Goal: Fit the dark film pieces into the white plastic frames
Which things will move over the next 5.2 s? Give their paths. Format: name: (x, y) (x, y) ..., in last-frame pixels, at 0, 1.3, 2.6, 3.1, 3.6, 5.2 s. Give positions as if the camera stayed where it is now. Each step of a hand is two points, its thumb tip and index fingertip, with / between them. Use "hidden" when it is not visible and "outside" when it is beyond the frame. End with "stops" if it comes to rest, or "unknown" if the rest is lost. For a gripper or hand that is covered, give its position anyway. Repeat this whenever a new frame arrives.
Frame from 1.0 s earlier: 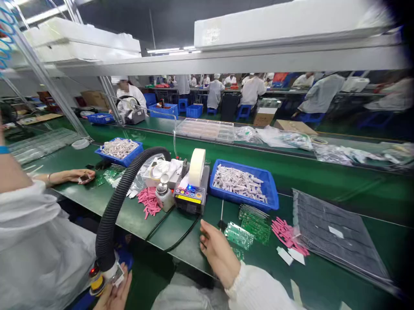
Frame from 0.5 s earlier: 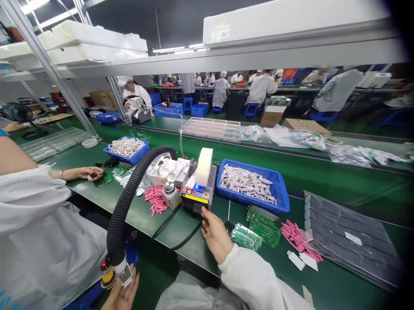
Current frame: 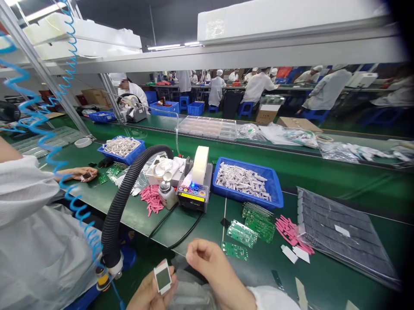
white plastic frame with dark panel: (163, 277) (222, 247) (228, 265) (216, 254) (225, 257) (237, 262)
left hand: (162, 270)/(163, 255) (216, 245)/(217, 227) (229, 274)/(234, 252) (211, 245)/(221, 237) (223, 259)/(222, 240) (240, 272)/(236, 269)
right hand: (185, 252)/(192, 260) (230, 237)/(233, 247) (237, 274)/(228, 273) (245, 262)/(239, 245) (251, 262)/(241, 243) (252, 273)/(239, 248)

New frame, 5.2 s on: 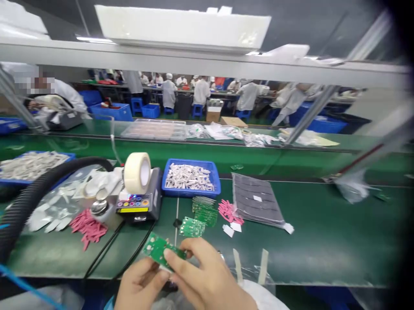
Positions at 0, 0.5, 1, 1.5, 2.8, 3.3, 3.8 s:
green circuit board: (164, 252) (160, 257) (159, 263) (154, 272) hidden (246, 175) (246, 175)
left hand: (169, 274)/(169, 271) (167, 274)/(171, 261) (167, 277)/(169, 259) (168, 283)/(169, 267) unknown
right hand: (174, 272)/(165, 251) (177, 275)/(164, 256) (179, 277)/(164, 260) (170, 308)/(167, 268) (217, 166)/(219, 163) (197, 181)/(199, 178) (195, 200)/(197, 210)

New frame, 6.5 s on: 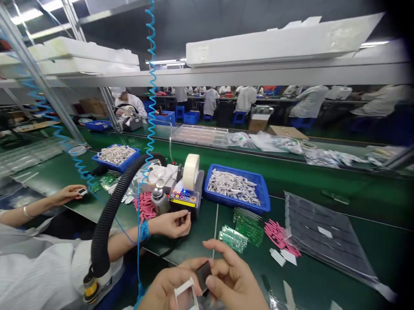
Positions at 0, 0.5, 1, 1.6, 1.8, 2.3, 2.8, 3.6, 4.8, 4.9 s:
white plastic frame: (186, 297) hidden hidden (206, 295) (197, 278) (193, 270) (197, 275) (215, 303) (209, 293) (198, 277)
dark film piece: (204, 276) (217, 276) (216, 277) (213, 271) (208, 259) (201, 251) (213, 265) (221, 278) (216, 266) (210, 258)
right hand: (203, 275)/(199, 245) (227, 263)/(228, 272) (225, 261)/(226, 270) (221, 258)/(220, 266) (221, 265)/(223, 277) (217, 262)/(213, 249) (210, 274)/(210, 257) (226, 261)/(228, 269) (224, 260)/(229, 276) (226, 270)/(232, 286)

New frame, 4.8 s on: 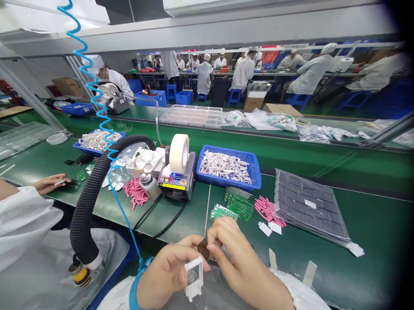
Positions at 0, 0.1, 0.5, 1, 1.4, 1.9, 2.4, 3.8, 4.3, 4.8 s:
white plastic frame: (194, 278) (183, 263) (171, 252) (189, 259) (195, 233) (196, 242) (199, 226) hidden hidden (177, 241)
dark film piece: (204, 248) (197, 241) (193, 238) (206, 245) (211, 239) (204, 239) (198, 225) hidden hidden (177, 240)
white backing sheet: (265, 228) (265, 228) (265, 228) (265, 228) (265, 228) (265, 228) (265, 228) hidden hidden (189, 226)
left hand: (186, 274)/(207, 272) (175, 252)/(196, 255) (165, 231)/(185, 242) (181, 241)/(203, 248) (194, 240)/(195, 221) (198, 246)/(197, 225) (200, 232)/(198, 221) unknown
right hand: (212, 243)/(217, 257) (213, 252)/(219, 267) (209, 242)/(207, 239) (212, 253)/(205, 232) (216, 246)/(217, 236) (207, 246)/(212, 240) (192, 234)/(202, 222) (220, 252)/(206, 237) unknown

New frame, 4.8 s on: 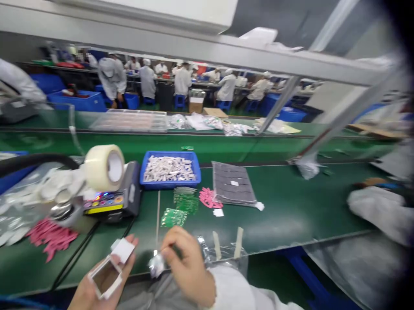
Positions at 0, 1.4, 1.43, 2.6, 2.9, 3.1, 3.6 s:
white plastic frame: (106, 277) (146, 284) (146, 286) (146, 276) (153, 271) (145, 274) (138, 275)
dark film piece: (105, 276) (141, 276) (140, 277) hidden hidden hidden hidden
white backing sheet: (123, 250) (145, 283) (145, 285) (144, 279) (151, 274) (145, 276) (136, 278)
left hand: (95, 271)/(114, 255) (138, 272)/(157, 277) (138, 271)/(157, 277) (138, 266)/(160, 251) (146, 265)/(163, 249) (142, 265)/(159, 248) (135, 268)/(152, 259)
right hand: (162, 248)/(158, 255) (154, 281)/(138, 293) (154, 282)/(138, 294) (204, 200)/(204, 205) (180, 240)/(176, 246) (161, 250)/(156, 260) (138, 257)/(137, 258)

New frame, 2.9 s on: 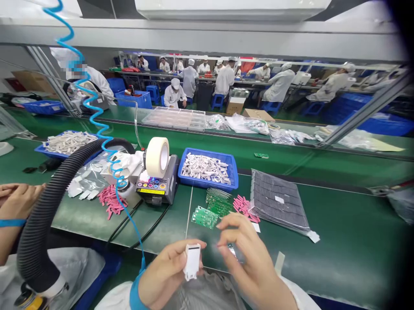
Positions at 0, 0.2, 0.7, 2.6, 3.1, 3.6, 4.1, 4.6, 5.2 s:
white plastic frame: (192, 261) (188, 261) (182, 259) hidden (71, 291) (73, 289) (87, 282) (160, 237) (171, 239)
dark film piece: hidden hidden hidden hidden hidden (72, 288) (87, 281) (160, 236) (171, 239)
white backing sheet: (192, 263) (188, 262) (182, 260) hidden hidden hidden hidden hidden hidden
left hand: (187, 253)/(201, 244) (185, 251)/(199, 243) (180, 252)/(193, 250) unknown
right hand: (224, 242)/(220, 247) (205, 245)/(200, 252) (182, 242)/(180, 244) (159, 197)/(163, 202) (147, 218)/(152, 225) (140, 261)/(152, 268) (143, 266)/(154, 272) (163, 258)/(168, 265) (180, 232)/(181, 242)

